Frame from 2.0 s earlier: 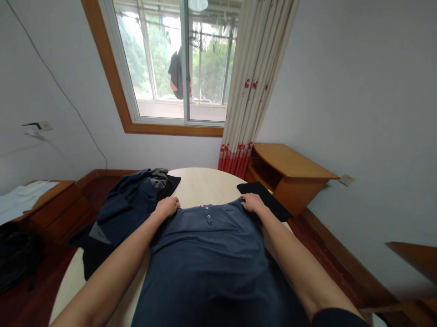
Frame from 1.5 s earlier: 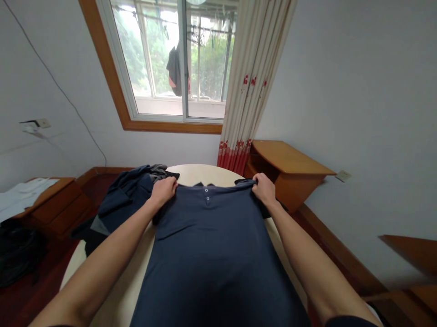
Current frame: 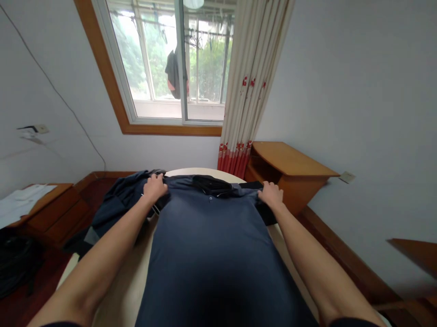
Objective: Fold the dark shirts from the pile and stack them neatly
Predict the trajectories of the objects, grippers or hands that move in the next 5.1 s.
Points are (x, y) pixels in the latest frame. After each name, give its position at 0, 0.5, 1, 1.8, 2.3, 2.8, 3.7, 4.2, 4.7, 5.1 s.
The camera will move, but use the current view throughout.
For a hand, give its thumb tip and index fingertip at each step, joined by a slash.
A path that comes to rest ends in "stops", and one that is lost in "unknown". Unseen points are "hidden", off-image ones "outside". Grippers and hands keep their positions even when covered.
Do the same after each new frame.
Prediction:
blue-gray polo shirt: (213, 241) (208, 266) (208, 266) (208, 266) (209, 256) (210, 254) (211, 251) (210, 248) stops
pile of dark clothes: (119, 204) (119, 204) (119, 204) (119, 204) (119, 204) (119, 204) (119, 204) (121, 215) (115, 212) (116, 216)
left hand: (165, 184)/(163, 175) (186, 259)/(188, 239) (185, 287)/(187, 262) (189, 231)/(187, 218) (160, 198)/(156, 193) unknown
right hand: (259, 189)/(263, 184) (235, 236)/(234, 228) (241, 257)/(240, 243) (220, 231)/(222, 218) (217, 222)/(216, 217) (222, 224)/(219, 220) stops

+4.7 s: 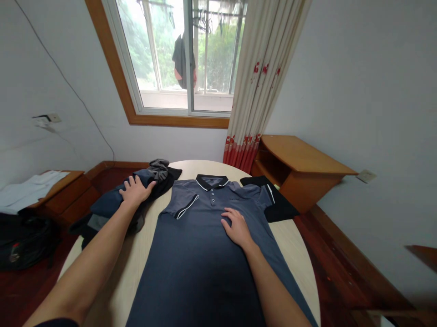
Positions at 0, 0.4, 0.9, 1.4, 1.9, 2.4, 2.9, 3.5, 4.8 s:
left hand: (155, 180)/(137, 177) (165, 182)/(156, 174) (192, 192)/(186, 187) (189, 195)/(185, 187) (187, 194)/(184, 187) (187, 194)/(185, 187) (217, 229)/(221, 217) outside/(261, 317) (250, 181)/(250, 181)
right hand: (223, 220)/(220, 216) (223, 220)/(221, 216) (223, 220)/(220, 216) (234, 203)/(235, 202) (256, 191)/(259, 189) (267, 184)/(271, 187) (267, 181)/(271, 189) (275, 187)/(275, 180) (260, 210)/(260, 211)

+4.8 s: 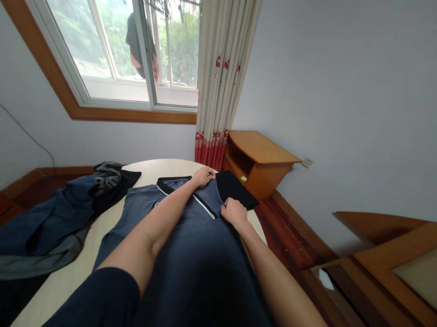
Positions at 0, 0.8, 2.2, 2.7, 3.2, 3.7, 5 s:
blue-gray polo shirt: (184, 252) (173, 251) (173, 251) (173, 251) (173, 251) (167, 252) (186, 247)
left hand: (214, 178)/(215, 178) (154, 218)/(155, 206) (150, 209)/(152, 197) (120, 266)/(125, 244) (78, 288)/(73, 272) (75, 325)/(67, 322) (140, 191)/(141, 187)
right hand: (224, 206)/(225, 207) (190, 217)/(193, 206) (174, 202)/(179, 192) (197, 234)/(201, 222) (181, 252)/(185, 239) (160, 267)/(164, 255) (143, 301)/(147, 274)

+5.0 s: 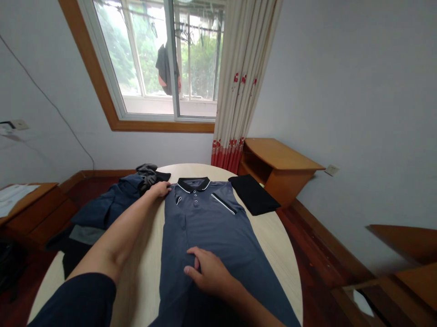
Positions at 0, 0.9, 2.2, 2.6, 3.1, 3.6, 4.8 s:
blue-gray polo shirt: (207, 245) (207, 244) (204, 223) (205, 226) (204, 232) stops
left hand: (172, 189)/(171, 186) (187, 197)/(186, 188) (169, 274)/(166, 265) (173, 311)/(172, 302) (176, 292)/(170, 297) (186, 196)/(182, 188) (187, 222)/(186, 209)
right hand: (187, 272)/(186, 254) (195, 264)/(194, 251) (186, 259)/(178, 250) (199, 262)/(190, 266) (182, 272)/(180, 265) (167, 289)/(168, 256) (187, 246)/(185, 238)

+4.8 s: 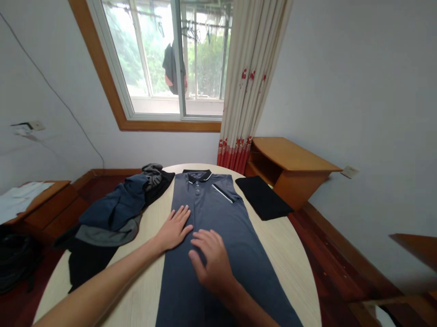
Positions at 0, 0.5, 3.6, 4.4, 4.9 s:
blue-gray polo shirt: (210, 234) (212, 238) (198, 231) stops
left hand: (192, 224)/(192, 211) (213, 298)/(215, 270) (223, 325)/(211, 319) (191, 256)/(195, 242) (188, 252)/(188, 234)
right hand: (192, 253)/(190, 243) (259, 252)/(264, 247) (204, 190)/(208, 182) (201, 196)/(206, 186) (199, 221)/(201, 207)

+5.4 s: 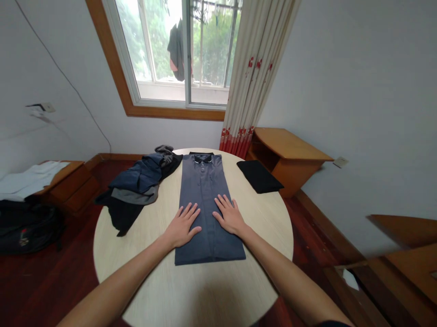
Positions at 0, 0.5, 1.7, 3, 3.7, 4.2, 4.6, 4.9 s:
left hand: (201, 228)/(202, 211) (176, 226)/(186, 223) (181, 210)/(178, 202) (184, 181)/(182, 178) (197, 193)/(197, 184) (195, 187)/(193, 179) (200, 219)/(202, 205) (187, 232)/(188, 211)
right hand: (212, 213)/(214, 200) (235, 216)/(226, 213) (225, 208)/(227, 201) (223, 180)/(226, 183) (207, 191)/(208, 181) (217, 181)/(220, 174) (210, 212)/(211, 199) (226, 217)/(227, 202)

